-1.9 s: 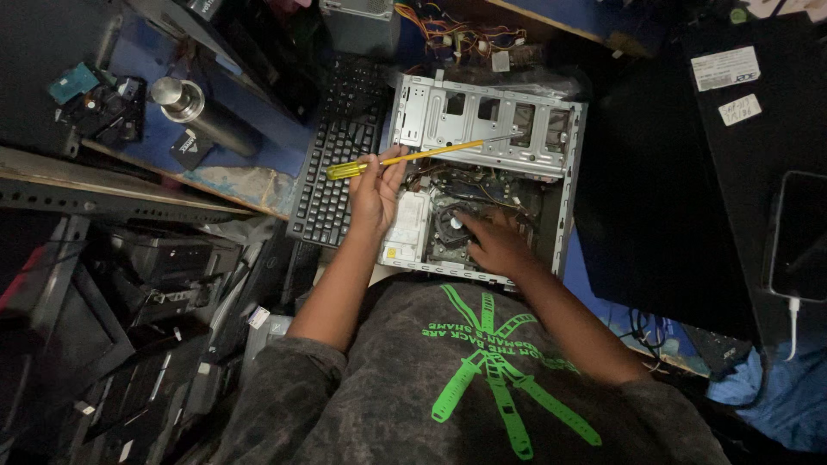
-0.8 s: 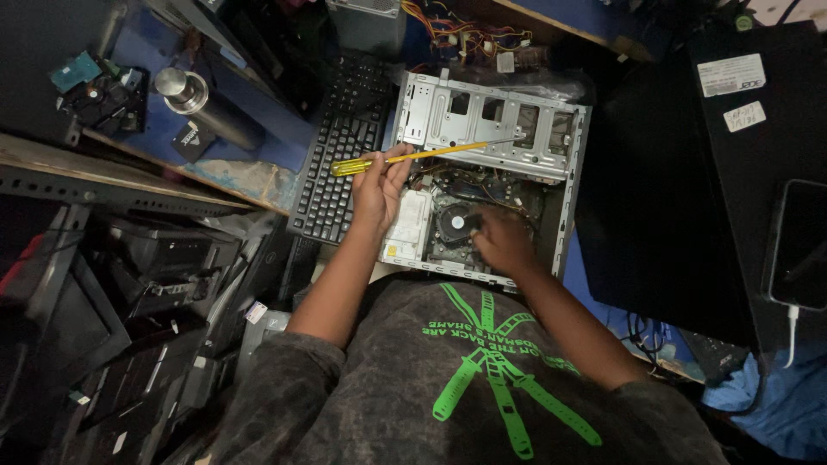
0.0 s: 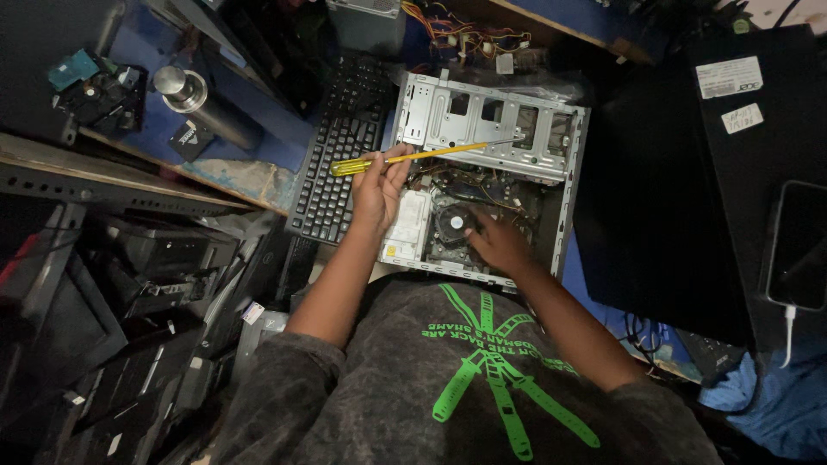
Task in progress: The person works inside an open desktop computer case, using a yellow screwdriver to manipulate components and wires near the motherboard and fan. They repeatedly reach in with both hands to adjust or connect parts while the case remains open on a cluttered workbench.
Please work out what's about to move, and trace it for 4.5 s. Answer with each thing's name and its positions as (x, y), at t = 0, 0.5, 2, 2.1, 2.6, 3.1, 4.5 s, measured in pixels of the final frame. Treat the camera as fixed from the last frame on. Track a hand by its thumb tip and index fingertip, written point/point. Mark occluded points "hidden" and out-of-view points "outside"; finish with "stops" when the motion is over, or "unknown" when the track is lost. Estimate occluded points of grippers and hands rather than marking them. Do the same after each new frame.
left hand: (378, 154)/(381, 153) (378, 152)/(382, 153) (380, 153)/(385, 151) (381, 153)/(385, 151) (379, 153)/(383, 150) (379, 153)/(384, 152) (361, 149)/(364, 146)
right hand: (467, 234)/(471, 207) (466, 245)/(470, 243) (470, 246)/(459, 209) (472, 249)/(461, 210) (469, 243)/(465, 211) (466, 231)/(462, 210) (547, 233)/(544, 224)

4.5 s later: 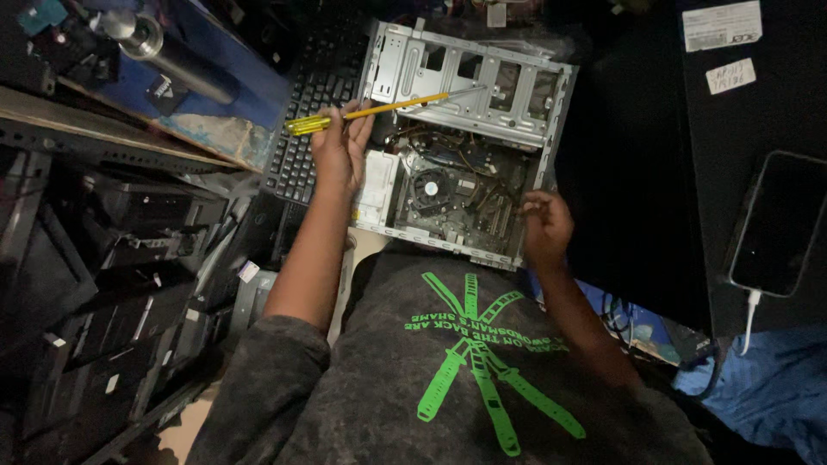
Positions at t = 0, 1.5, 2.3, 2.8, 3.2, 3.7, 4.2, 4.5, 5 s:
yellow screwdriver: (371, 110) (412, 118) stops
left hand: (332, 110)/(336, 107) (369, 131)/(346, 118) (507, 172)/(515, 155) (509, 163)/(534, 143) (512, 162)/(538, 142) (514, 161)/(537, 141) (510, 165)/(541, 142) (505, 168)/(528, 132) (416, 172)/(419, 156)
right hand: (532, 207)/(530, 198) (490, 216)/(494, 211) (533, 175)/(519, 186) (539, 170)/(521, 184) (541, 168)/(524, 175) (540, 166)/(522, 176) (537, 168)/(527, 168) (536, 176)/(523, 177) (514, 219)/(518, 211)

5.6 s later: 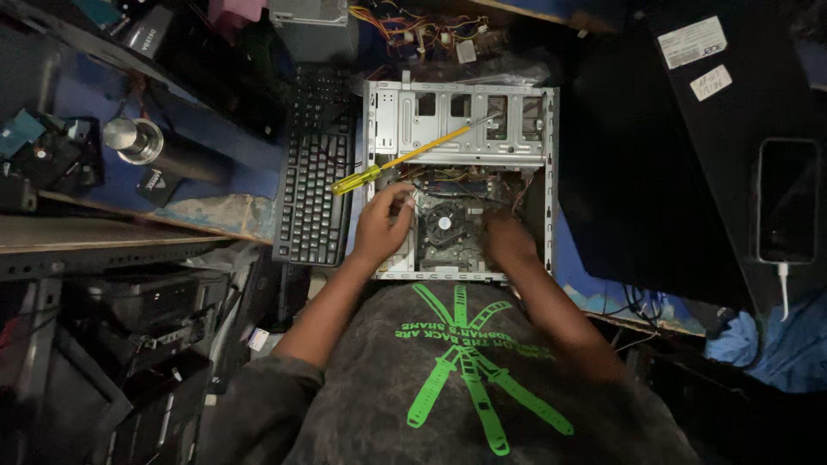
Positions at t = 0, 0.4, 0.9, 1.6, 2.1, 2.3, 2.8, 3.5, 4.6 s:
black cable: (465, 198) (464, 199) (466, 197) (467, 198) (473, 203) (489, 210) (502, 214) (513, 203) hidden
left hand: (412, 202)/(411, 187) (413, 203)/(410, 187) (412, 202)/(411, 188) (412, 204)/(413, 189) (422, 220)/(427, 204) (459, 230)/(465, 216) (500, 235)/(490, 223) (483, 215)/(485, 208) (486, 213)/(487, 203)
right hand: (489, 235)/(487, 221) (492, 245)/(490, 233) (524, 228)/(517, 224) (504, 245)/(503, 232) (493, 252)/(494, 247) (473, 255)/(478, 245) (452, 260)/(472, 253) (535, 250)/(525, 248) (521, 237)/(526, 250)

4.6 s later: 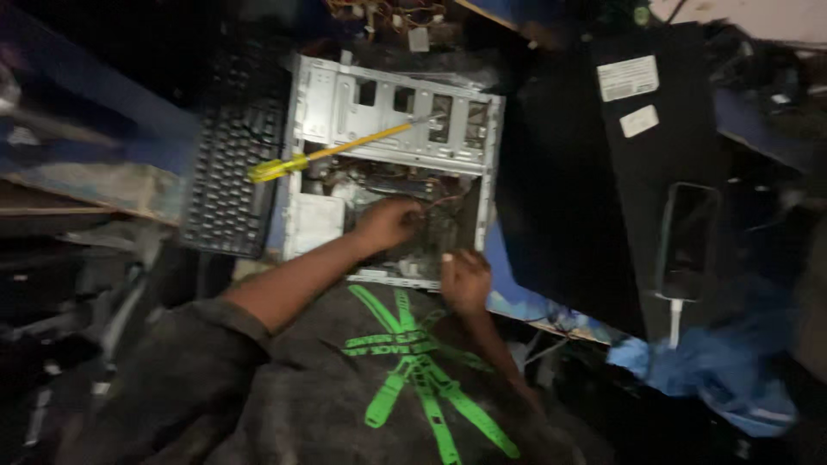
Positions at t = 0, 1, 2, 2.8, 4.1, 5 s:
black cable: hidden (436, 219) (429, 219) (398, 216) stops
left hand: (417, 224)/(418, 213) (408, 212)/(408, 203) (393, 239)/(410, 205) (346, 208)/(347, 198) stops
right hand: (446, 254)/(450, 267) (428, 252)/(432, 263) (414, 259)/(421, 259) (400, 263)/(404, 259) (396, 259)/(396, 252) (400, 256)/(399, 250)

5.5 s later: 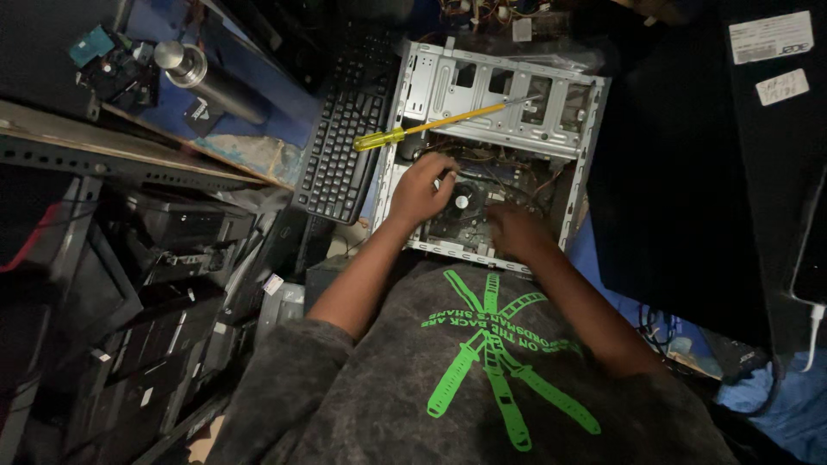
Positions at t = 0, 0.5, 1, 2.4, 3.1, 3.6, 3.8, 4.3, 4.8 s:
right hand: (496, 228)/(489, 215) (506, 231)/(505, 226) (507, 243)/(507, 241) (514, 240)/(510, 231) (489, 238)/(477, 235) (519, 204)/(512, 203) (493, 207)/(487, 198) (477, 226)/(475, 224) (503, 218)/(495, 225)

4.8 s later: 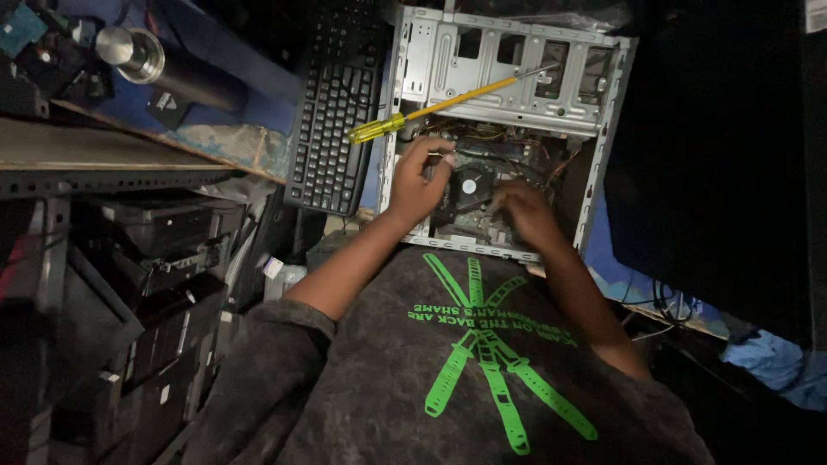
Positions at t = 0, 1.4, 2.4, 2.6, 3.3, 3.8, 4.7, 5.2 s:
yellow screwdriver: (438, 106) (438, 106) (306, 164) (305, 147) (289, 129) (281, 95) (289, 97) (289, 97)
left hand: (449, 159)/(449, 146) (449, 172)/(455, 155) (292, 198)/(287, 190) (295, 182)/(289, 173) (336, 160)/(333, 145) (307, 110)/(286, 87) (461, 196)/(467, 172) (463, 188)/(471, 166)
right hand: (505, 202)/(497, 209) (506, 195)/(503, 179) (495, 192)/(493, 185) (495, 192)/(492, 186) (502, 194)/(501, 177) (517, 202)/(526, 190) (560, 208)/(562, 194) (826, 214)/outside

